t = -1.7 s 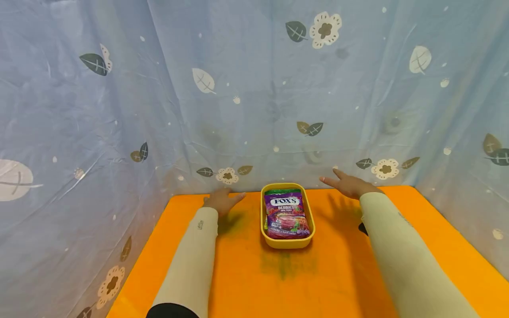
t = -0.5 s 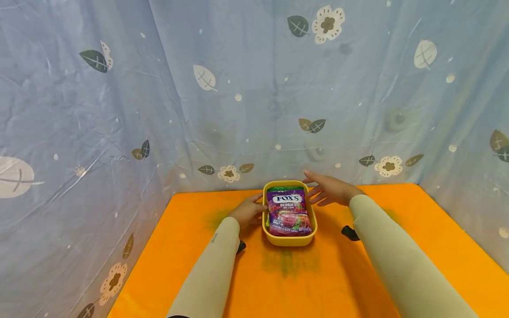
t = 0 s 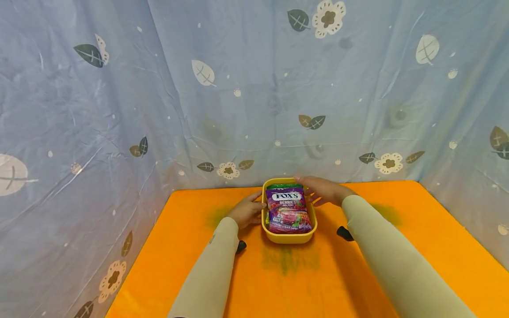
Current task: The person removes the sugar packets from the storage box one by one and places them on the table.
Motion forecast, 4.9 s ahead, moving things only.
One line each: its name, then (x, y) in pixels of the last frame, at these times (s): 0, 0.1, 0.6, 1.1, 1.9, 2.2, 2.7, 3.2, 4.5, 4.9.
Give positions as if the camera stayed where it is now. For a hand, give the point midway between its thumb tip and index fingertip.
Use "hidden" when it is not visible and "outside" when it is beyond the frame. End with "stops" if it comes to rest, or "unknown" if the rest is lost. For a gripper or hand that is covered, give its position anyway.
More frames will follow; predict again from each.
purple Fox's berries candy packet: (288, 210) (288, 210) (287, 211) (286, 210) (286, 210) (285, 209) (285, 209) (287, 205) (321, 184) (330, 186)
right hand: (299, 182) (298, 184) (287, 187) (286, 192) (287, 194) (283, 200) (284, 202) (287, 196) (325, 173) (334, 175)

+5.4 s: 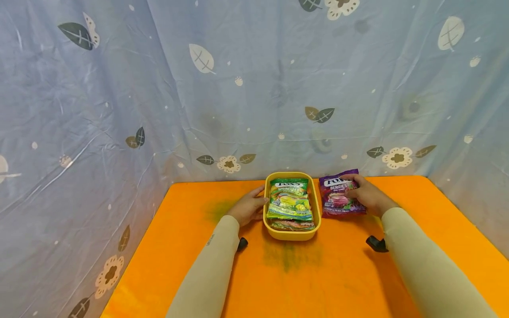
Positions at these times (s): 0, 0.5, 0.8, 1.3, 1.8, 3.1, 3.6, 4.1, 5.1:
right hand: (346, 183) (342, 185) (343, 188) (349, 191) (348, 185) (313, 177) (302, 182) (292, 187) (294, 185)

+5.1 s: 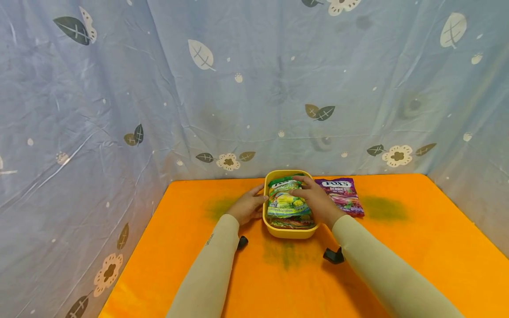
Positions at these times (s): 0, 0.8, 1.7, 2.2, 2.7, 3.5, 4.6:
green Fox's candy packet: (287, 198) (286, 197) (286, 197) (286, 196) (286, 191) (289, 185) (329, 180)
right hand: (293, 184) (285, 189) (285, 188) (287, 189) (290, 185) (296, 178) (338, 172)

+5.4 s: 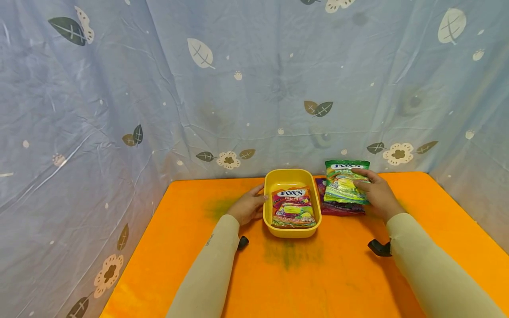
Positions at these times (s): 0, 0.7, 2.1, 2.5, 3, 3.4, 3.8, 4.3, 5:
green Fox's candy packet: (347, 183) (351, 188) (376, 193) (379, 192) (381, 194) stops
right hand: (357, 174) (360, 179) (384, 186) (389, 189) (390, 191) (397, 190) (405, 184) (386, 179) (354, 174)

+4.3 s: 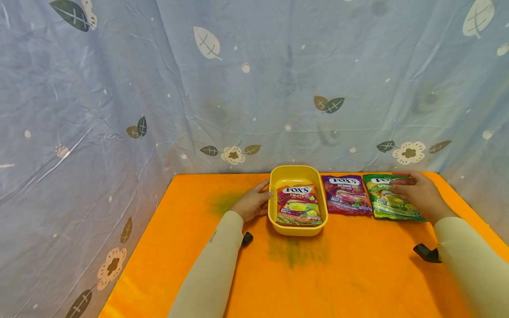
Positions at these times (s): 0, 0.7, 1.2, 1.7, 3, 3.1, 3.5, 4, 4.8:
right hand: (396, 179) (363, 173) (344, 174) (336, 172) (316, 174) (313, 176) (303, 181) (297, 184) (301, 185)

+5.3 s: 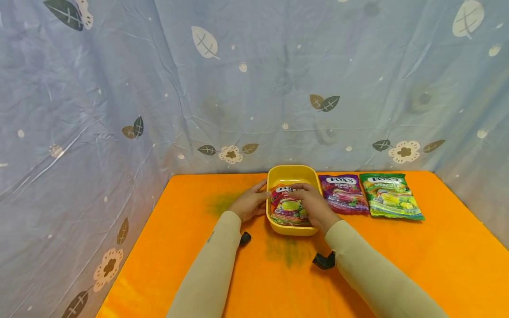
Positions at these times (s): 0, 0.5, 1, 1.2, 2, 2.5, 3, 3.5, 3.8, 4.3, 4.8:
red Fox's fruits candy packet: (290, 205) (289, 206) (289, 205) (290, 204) (289, 203) (289, 202) (289, 200) (286, 199) (287, 196) (286, 195) (293, 195)
right hand: (291, 189) (288, 194) (288, 194) (288, 194) (288, 193) (289, 190) (292, 187) (293, 185) (294, 183) (292, 181) (300, 180)

